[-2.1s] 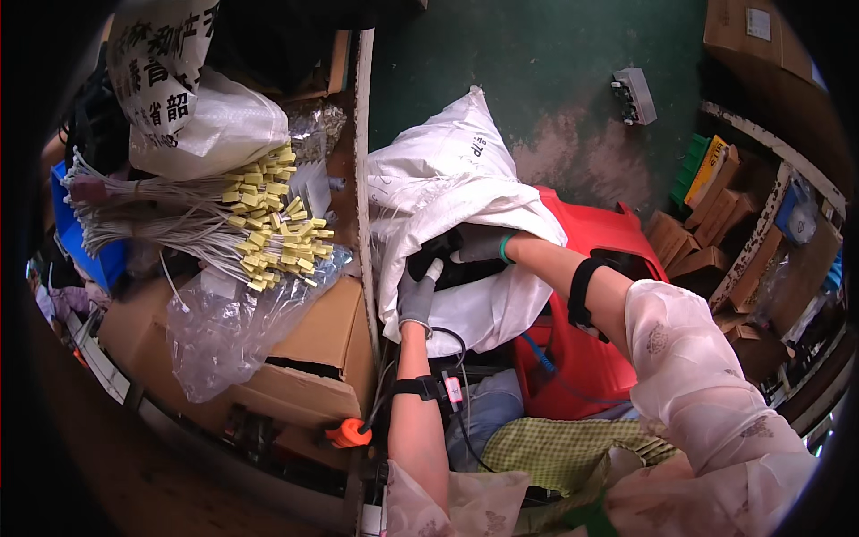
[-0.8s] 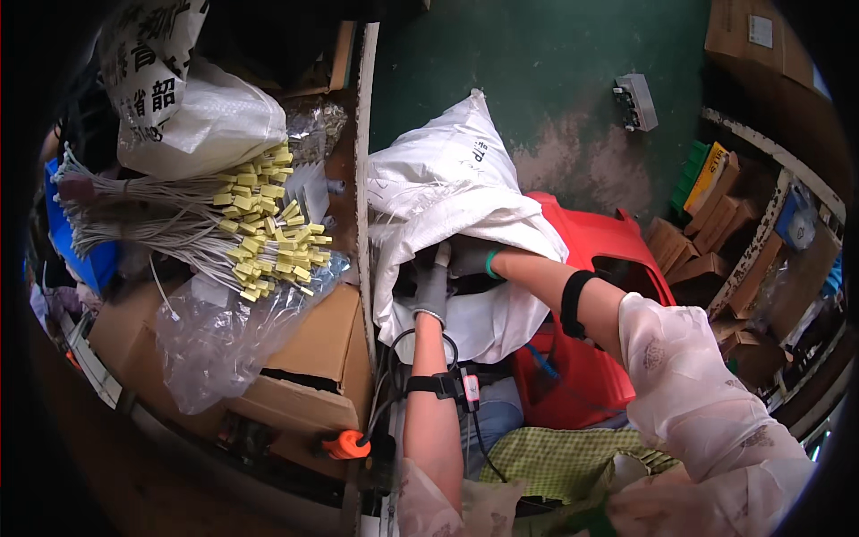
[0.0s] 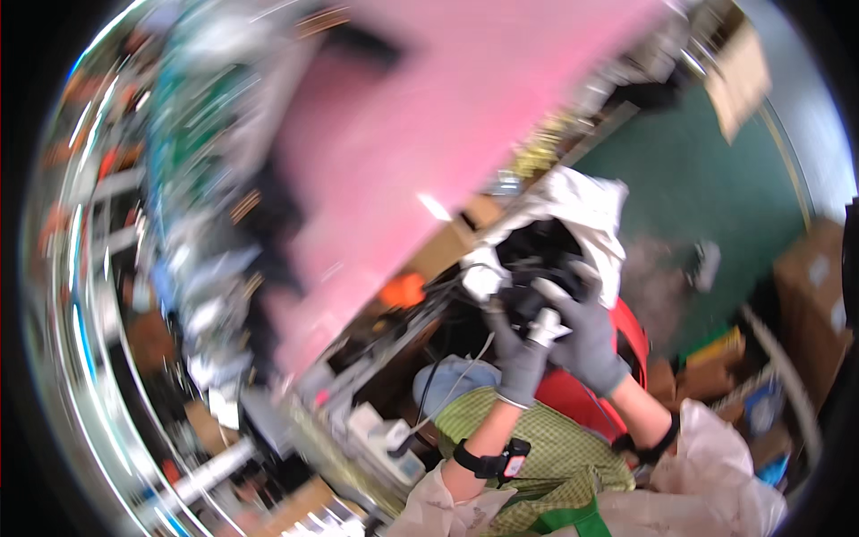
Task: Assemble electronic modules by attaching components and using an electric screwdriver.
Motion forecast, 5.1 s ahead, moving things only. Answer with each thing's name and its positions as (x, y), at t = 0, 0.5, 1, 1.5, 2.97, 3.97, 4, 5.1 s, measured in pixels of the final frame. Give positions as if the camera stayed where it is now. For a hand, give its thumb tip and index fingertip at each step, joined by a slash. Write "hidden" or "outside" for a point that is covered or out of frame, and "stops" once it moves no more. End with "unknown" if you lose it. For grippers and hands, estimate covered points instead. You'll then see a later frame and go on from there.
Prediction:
aluminium heat sink module with green circuit board: (703, 264) (703, 264) (703, 264) (703, 264) (665, 292) (336, 500) stops
white woven sack: (564, 235) (564, 235) (564, 235) (564, 235) (564, 235) (564, 235) (552, 264) (560, 252)
handful of black plastic brackets: (540, 295) (457, 438) (407, 530) stops
left hand: (554, 311)/(513, 282) outside outside (480, 527)/(398, 493) (533, 512)/(508, 496) (546, 393)/(533, 370) (551, 374)/(538, 351) (522, 287)/(515, 254)
right hand: (542, 333)/(545, 285) outside outside (703, 291)/(704, 269) (677, 301)/(653, 290) (545, 287)/(543, 268) (562, 274)/(562, 254) (550, 298)/(566, 270)

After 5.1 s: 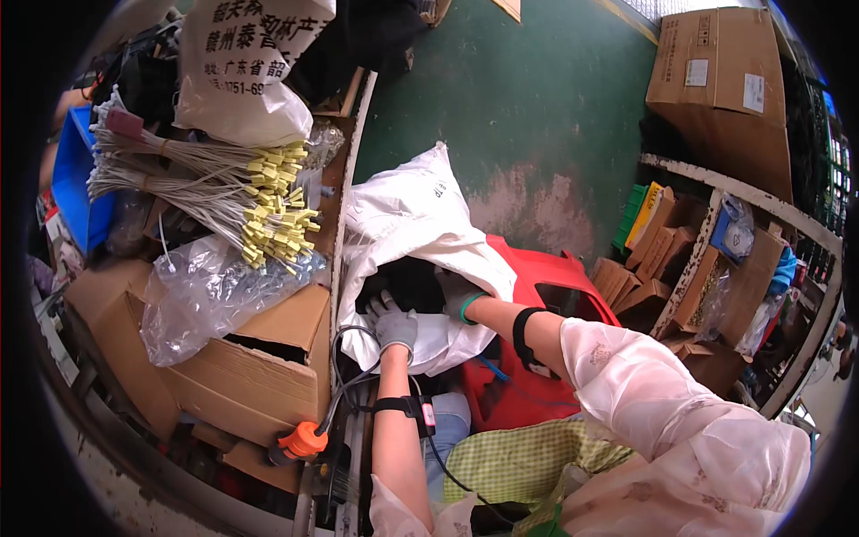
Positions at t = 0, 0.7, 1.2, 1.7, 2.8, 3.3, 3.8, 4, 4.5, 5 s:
handful of black plastic brackets: hidden hidden hidden hidden (409, 293) (417, 317) outside outside outside hidden
left hand: (410, 314)/(381, 290) (422, 301)/(390, 293) (391, 294)/(380, 290) (383, 293)/(396, 301) (384, 294)/(394, 285) (383, 318)/(395, 302) outside outside outside outside
right hand: (441, 307)/(436, 268) (407, 269)/(396, 247) (373, 254)/(358, 234) (349, 228)/(344, 219) (379, 285)/(390, 270) (398, 328)/(398, 313) outside outside outside (419, 271)/(397, 260)

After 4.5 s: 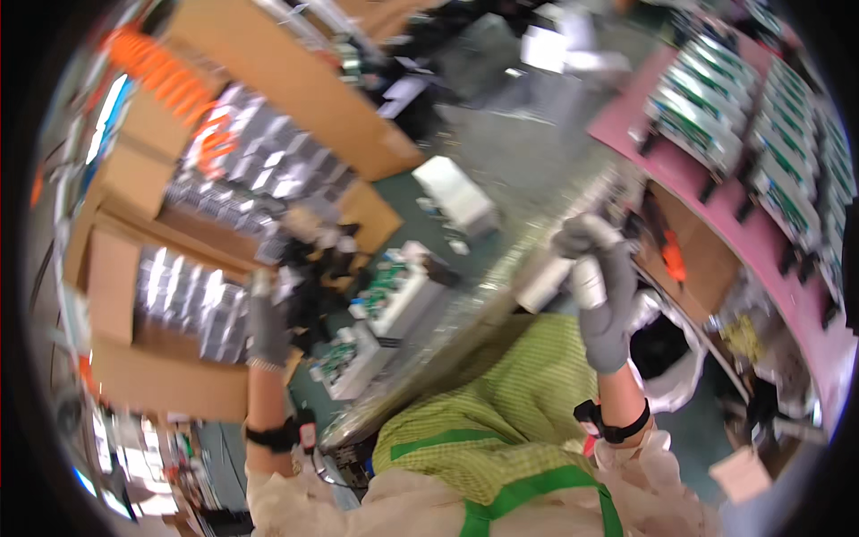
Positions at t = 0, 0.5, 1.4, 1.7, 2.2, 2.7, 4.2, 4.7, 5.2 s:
handful of black plastic brackets: hidden hidden hidden hidden (664, 352) (650, 367) (647, 382) (652, 369) (270, 312)
handful of black plastic brackets: hidden hidden hidden hidden hidden hidden hidden (711, 375) (289, 286)
left hand: (264, 274)/(262, 264) (550, 357)/(553, 292) (557, 350)/(563, 309) (560, 360)/(570, 325) (632, 359)/(631, 354) (650, 348)/(663, 367) (654, 364)/(663, 388) (648, 347)/(667, 362) (248, 301)/(286, 285)
right hand: (575, 266)/(574, 235) (645, 360)/(656, 349) (624, 357)/(636, 337) (624, 357)/(635, 339) (655, 357)/(666, 340) (664, 389)/(671, 364) (630, 392)/(634, 370) (701, 383)/(728, 357) (301, 301)/(281, 246)

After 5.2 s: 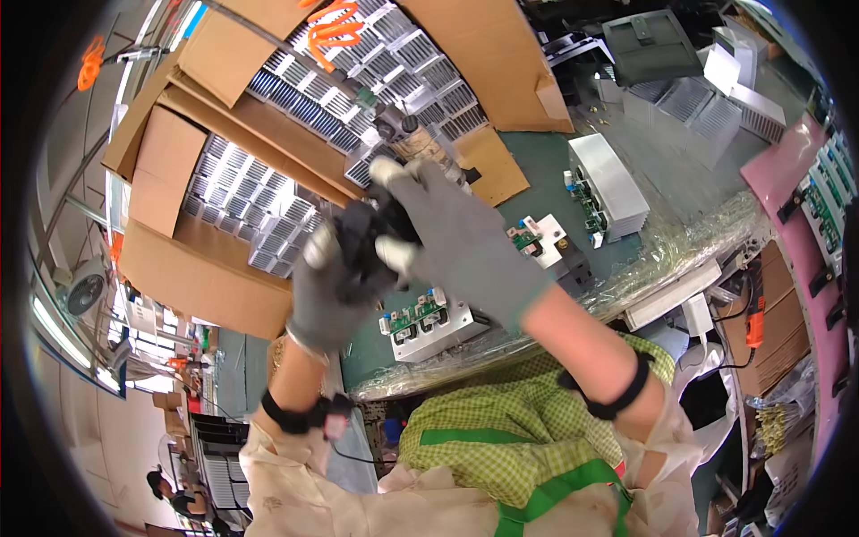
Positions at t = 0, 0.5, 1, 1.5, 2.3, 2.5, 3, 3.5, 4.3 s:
handful of black plastic brackets: hidden hidden hidden hidden (703, 419) (731, 436) (402, 224) (413, 216) (413, 216)
left hand: (331, 225)/(382, 216) (451, 296)/(429, 216) (647, 396)/(663, 354) (640, 400)/(653, 368) (616, 418)/(629, 392) (600, 431)/(624, 404) (395, 309)/(376, 274) (415, 346)/(375, 290) (430, 360)/(403, 308)
right hand: (404, 244)/(399, 169) (745, 388)/(750, 381) (655, 392)/(684, 385) (655, 394)/(680, 386) (698, 422)/(718, 407) (721, 440)/(746, 415) (393, 262)/(365, 175) (408, 225)/(378, 200) (469, 137)/(467, 95)

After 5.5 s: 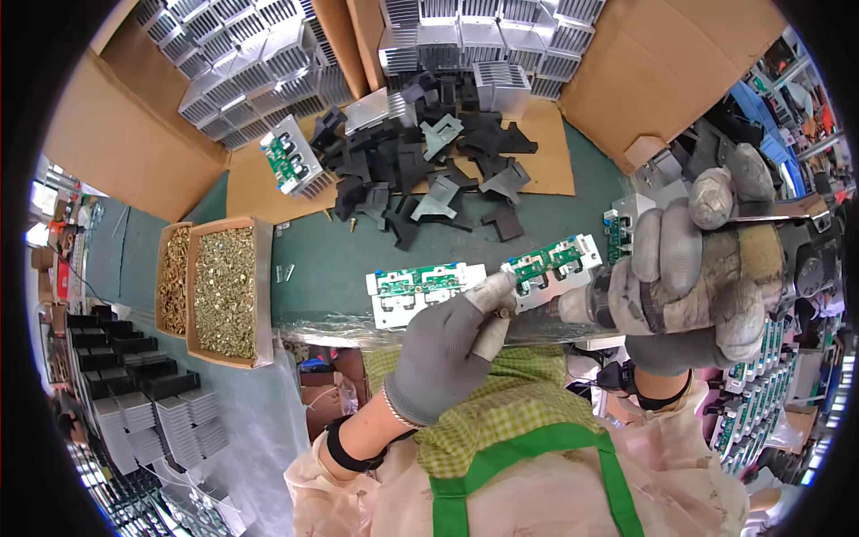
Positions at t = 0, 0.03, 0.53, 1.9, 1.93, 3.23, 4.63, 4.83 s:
tape-wrapped power screwdriver: (718, 275) (720, 276) (717, 280) (702, 262) (700, 263) (625, 261) (612, 131) (608, 133)
black plastic bracket: hidden hidden hidden (530, 335) (527, 331) (518, 309) (509, 304) hidden
small brass screw: (505, 313) (508, 314) (526, 320) (573, 299) (571, 299) hidden hidden hidden
left hand: (496, 317)/(506, 282) (500, 318)/(511, 276) (520, 330)/(520, 275) (542, 364)/(532, 330) (542, 355)/(529, 322) (525, 324)/(514, 309) (517, 321)/(521, 313) (492, 325)/(498, 311)
right hand: (737, 333)/(727, 131) (739, 343)/(734, 136) (731, 316)/(708, 155) (705, 277)/(701, 175) (697, 275)/(691, 176) (567, 275)/(582, 172) (578, 116)/(572, 95) (578, 165)/(601, 134)

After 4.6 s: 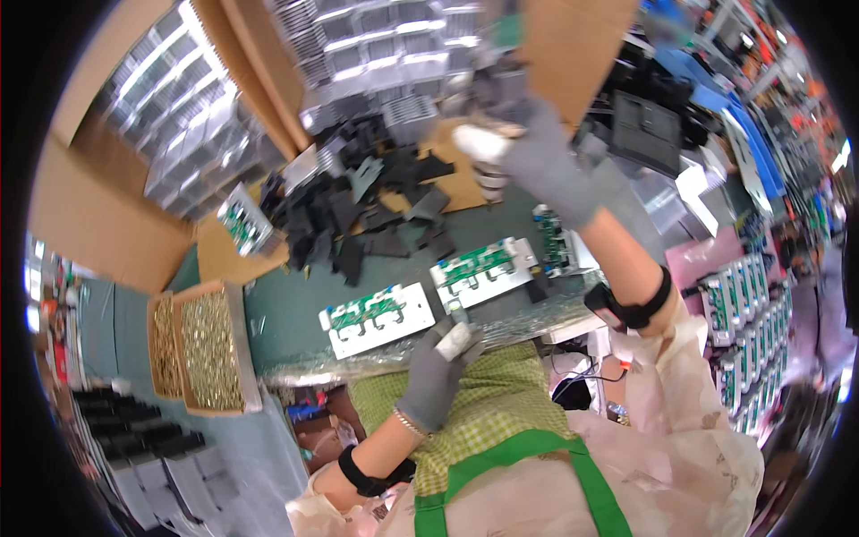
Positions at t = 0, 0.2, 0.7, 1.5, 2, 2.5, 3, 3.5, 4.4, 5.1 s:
heat sink module with green circuit board and black feet: (485, 274) (485, 274) (647, 331) (718, 479) (720, 472) (737, 461) hidden hidden hidden hidden
tape-wrapped power screwdriver: (494, 134) (480, 135) (449, 137) stops
left hand: (464, 329)/(472, 322) (441, 337)/(449, 325) (565, 384)/(567, 307) (551, 375)/(555, 358) (550, 374)/(555, 356) (540, 378)/(549, 358) (506, 384)/(508, 353) (372, 412)/(349, 376) (248, 463)/(222, 449) (387, 348)/(339, 280)
right hand: (458, 131)/(458, 112) (486, 174)/(504, 139) (666, 366)/(702, 337) (711, 488)/(728, 483) (714, 481)/(732, 477) (722, 471)/(747, 462) unknown

